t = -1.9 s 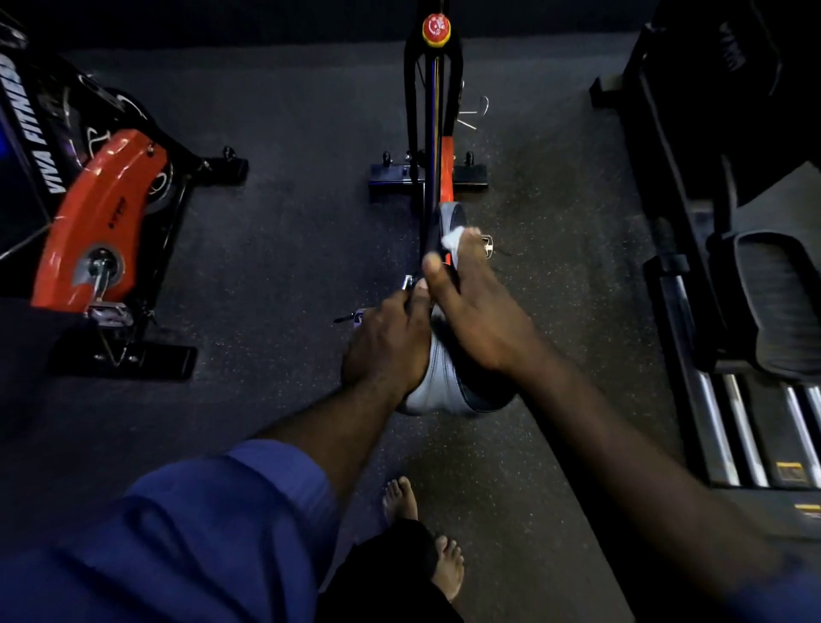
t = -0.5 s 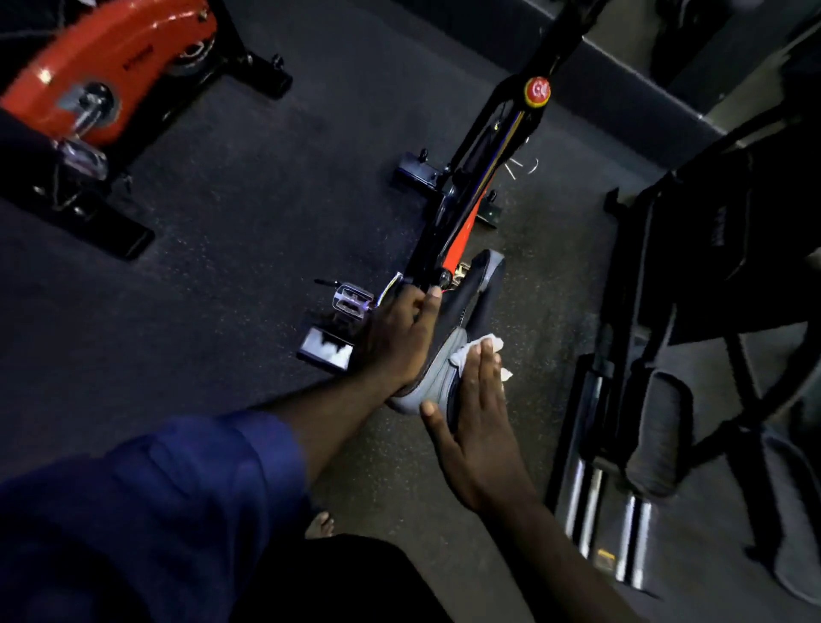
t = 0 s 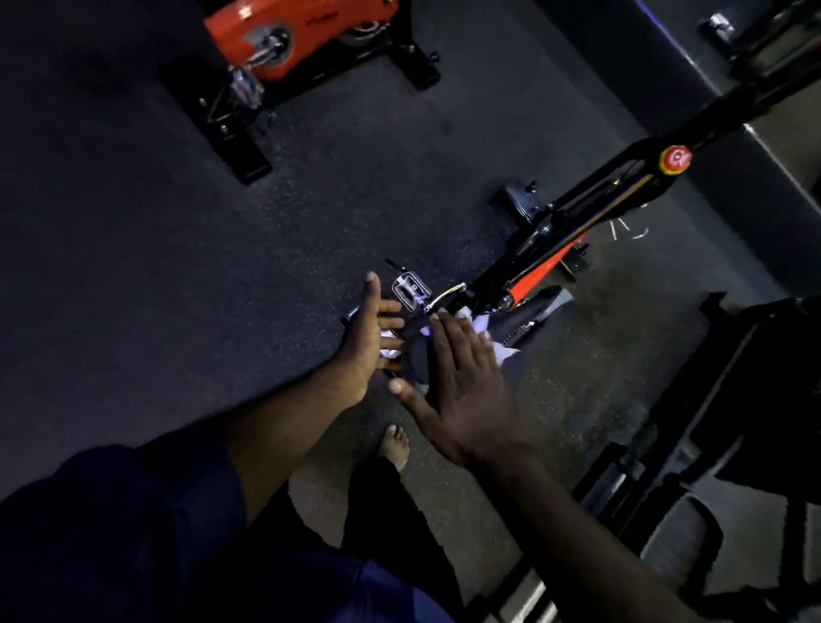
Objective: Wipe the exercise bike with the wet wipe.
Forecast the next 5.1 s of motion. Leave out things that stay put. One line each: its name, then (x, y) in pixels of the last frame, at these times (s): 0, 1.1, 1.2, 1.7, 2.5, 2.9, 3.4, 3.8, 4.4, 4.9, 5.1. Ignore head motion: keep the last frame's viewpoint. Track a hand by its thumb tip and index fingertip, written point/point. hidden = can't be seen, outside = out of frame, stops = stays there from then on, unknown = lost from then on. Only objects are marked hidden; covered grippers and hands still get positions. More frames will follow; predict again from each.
white wet wipe: (480, 329) (541, 299) (546, 297) (511, 308) (575, 283) (576, 306) (471, 397) (521, 354) (481, 387) (428, 433) (432, 426)
left hand: (369, 279)/(405, 308) (392, 307)/(429, 332) (397, 304)/(434, 331) (442, 289)/(455, 333) (485, 292)/(466, 305) (484, 288)/(469, 318) (457, 272)/(469, 321) (464, 264)/(470, 318) (532, 311)/(504, 349) (526, 332)/(495, 322) (524, 327)/(493, 321)
right hand: (396, 381)/(438, 321) (477, 368)/(502, 314) (464, 341)/(505, 323) (483, 369)/(474, 315) (529, 294)/(583, 285) (505, 301)/(563, 295) (370, 403)/(451, 394) (427, 353)/(501, 348) (418, 411)/(466, 381) (440, 447)/(463, 449) (458, 444)/(465, 432)

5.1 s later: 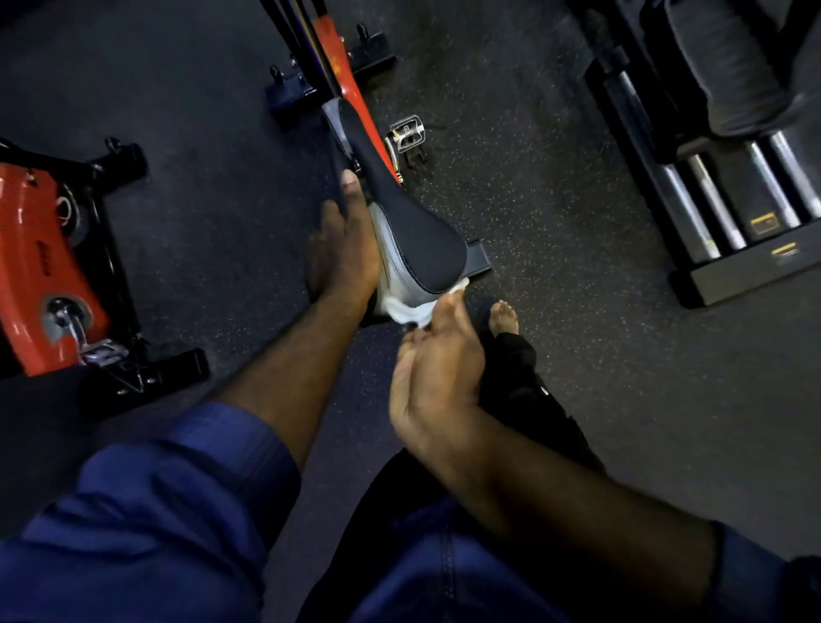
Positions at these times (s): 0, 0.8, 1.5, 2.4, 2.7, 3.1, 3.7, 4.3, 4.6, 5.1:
white wet wipe: (417, 312) (465, 246) (383, 156) (344, 216) (330, 239) (323, 279) (336, 326) (318, 269) (362, 226) outside
left hand: (343, 175)/(345, 202) (351, 178)/(348, 213) (354, 184)/(348, 211) (245, 271)/(296, 262) (298, 359)/(341, 310) (273, 410)/(325, 350) (310, 402)/(342, 345) (299, 325)/(338, 276) (304, 226)/(309, 249) outside/(339, 58)
right hand: (445, 290)/(436, 279) (474, 186)/(425, 204) (366, 106)/(352, 136) (280, 156)/(340, 173) (283, 219)/(309, 228) (249, 302)/(323, 306) (393, 330)/(391, 314) (373, 278)/(367, 305) (421, 201)/(397, 240) outside/(348, 26)

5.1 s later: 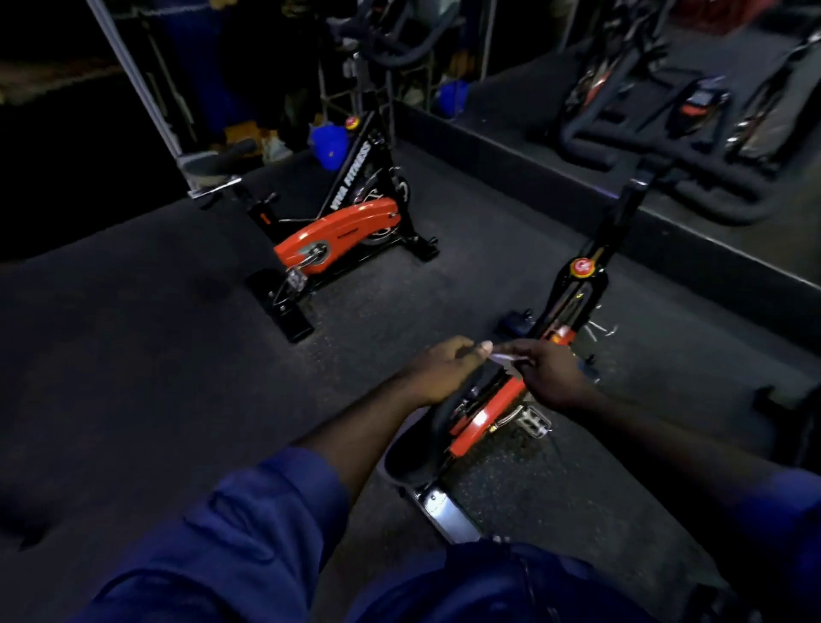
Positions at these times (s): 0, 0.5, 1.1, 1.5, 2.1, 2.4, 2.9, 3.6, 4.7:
white wet wipe: (505, 358) (669, 299) (770, 217) (714, 168) (693, 176) (683, 180) (661, 186) (706, 205) (656, 186)
left hand: (494, 343)/(478, 358) (649, 243)/(620, 272) (676, 227)/(681, 203) (660, 191)/(650, 173) (664, 177)/(646, 181) (662, 182)/(645, 180) (656, 181)/(645, 182) stops
right hand: (510, 362)/(491, 357) (677, 290)/(676, 292) (781, 203)/(774, 198) (732, 186)/(713, 164) (657, 180)/(655, 195) (689, 184)/(682, 183) (679, 182)/(670, 183) (714, 206)/(710, 203) (682, 171)/(676, 185)

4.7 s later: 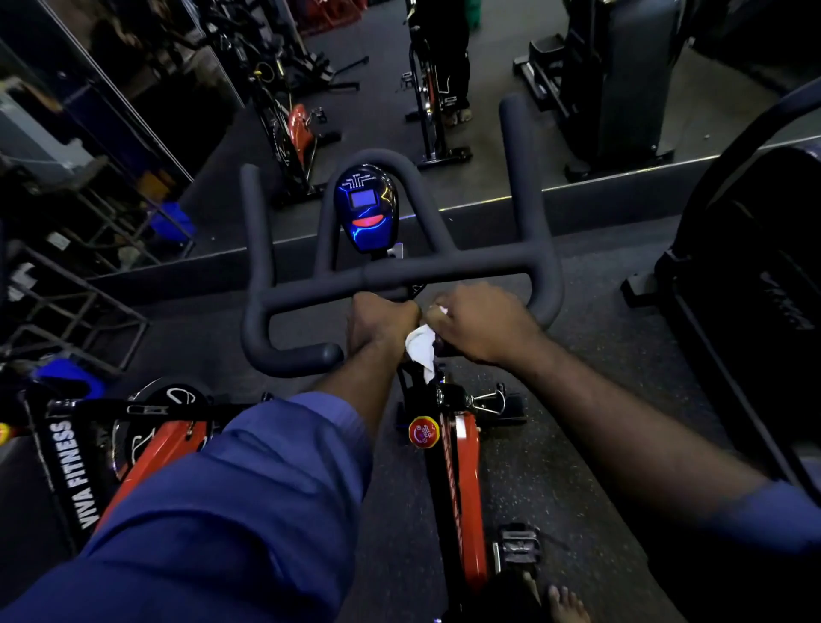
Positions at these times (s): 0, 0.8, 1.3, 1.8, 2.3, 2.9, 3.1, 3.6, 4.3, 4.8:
white wet wipe: (422, 347) (464, 343) (489, 325) (525, 293) (543, 277) (546, 306) (473, 351) (518, 303) (569, 258) (476, 242)
left hand: (412, 310)/(404, 315) (415, 307)/(401, 308) (410, 310)/(400, 310) (410, 311)/(399, 311) (478, 276)/(463, 298) (474, 267)/(483, 306) (475, 267)/(483, 303) (494, 300)/(476, 315) (502, 303)/(486, 331) (474, 308)/(461, 315)
right hand: (435, 307)/(445, 324) (481, 351)/(472, 311) (496, 329)/(484, 316) (558, 315)/(528, 288) (576, 304)/(550, 273) (548, 333)/(543, 316) (479, 367)/(477, 360) (511, 348)/(521, 320) (560, 263)/(556, 261) (506, 258)/(481, 265)

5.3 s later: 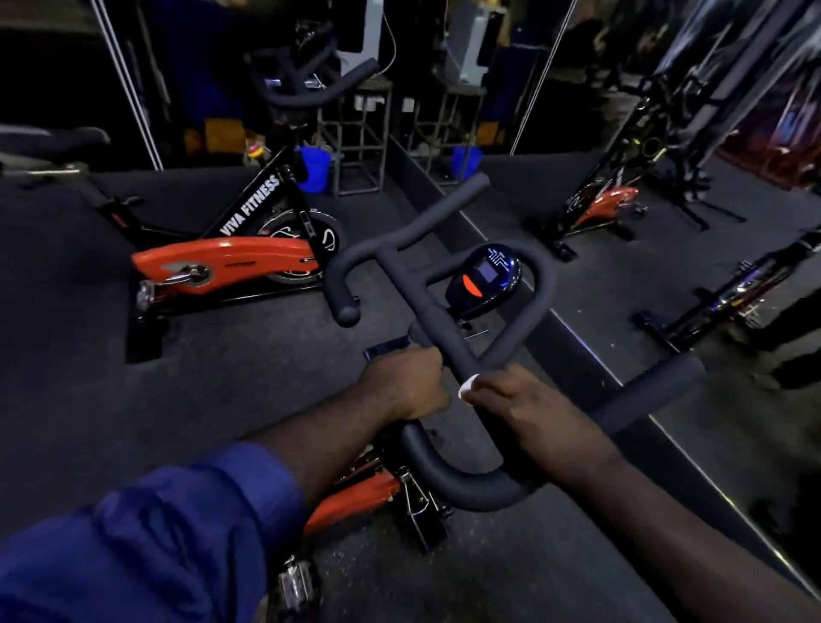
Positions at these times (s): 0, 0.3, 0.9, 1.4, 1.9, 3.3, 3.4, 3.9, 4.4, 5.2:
white wet wipe: (467, 385) (435, 338) (474, 382) (496, 399) (493, 401) (607, 409) (591, 421) (639, 405) (624, 379) (626, 414)
left hand: (434, 388)/(424, 387) (430, 380)/(426, 373) (432, 388)/(421, 383) (424, 366)/(444, 335) (437, 379)/(465, 357) (514, 400)/(504, 392) (524, 395)/(513, 386) (548, 399)/(531, 387) (550, 398)/(528, 390) (548, 394)/(521, 390)
right hand: (489, 410)/(462, 392) (460, 365)/(440, 356) (495, 421)/(472, 390) (486, 436)/(485, 437) (527, 443)/(497, 396) (605, 419)/(604, 402) (593, 429)/(595, 412) (619, 419)/(622, 402) (620, 398)/(619, 386) (645, 444)/(653, 428)

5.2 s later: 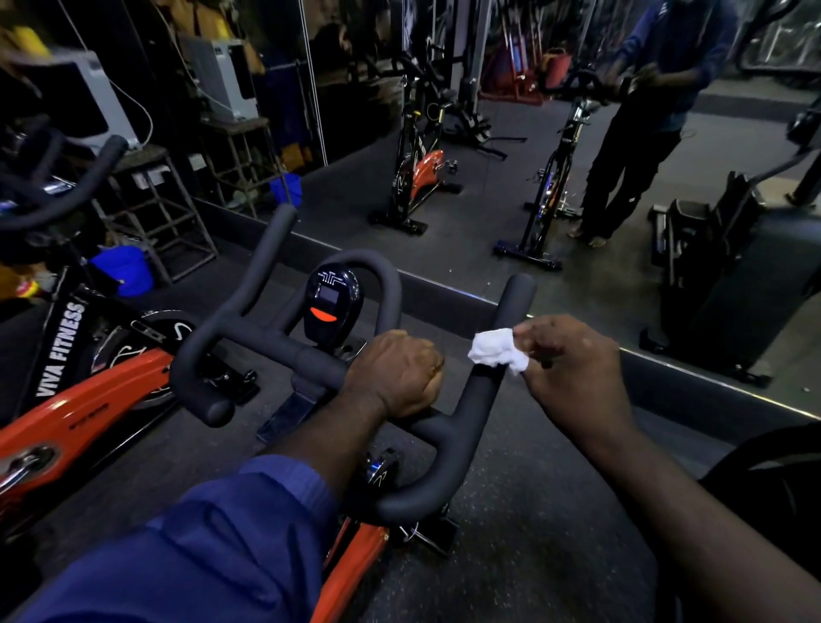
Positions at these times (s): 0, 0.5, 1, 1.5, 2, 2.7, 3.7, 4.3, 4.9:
white wet wipe: (498, 349) (489, 338) (463, 360) (474, 355) (482, 369) (453, 403) (485, 439) (488, 319) (505, 274)
left hand: (436, 370)/(417, 379) (440, 368)/(417, 375) (440, 366)/(420, 372) (435, 367)/(416, 376) (437, 370)/(414, 378) (433, 368)/(415, 378) (434, 371)/(415, 380) (439, 370)/(422, 376) (453, 375)/(453, 326)
right hand: (524, 364)/(520, 349) (496, 362)/(494, 337) (476, 390)/(472, 384) (520, 408)/(478, 373) (510, 411)/(477, 368) (469, 423)/(452, 412) (482, 436)/(485, 427) (487, 356)/(474, 354) (524, 271)/(523, 280)

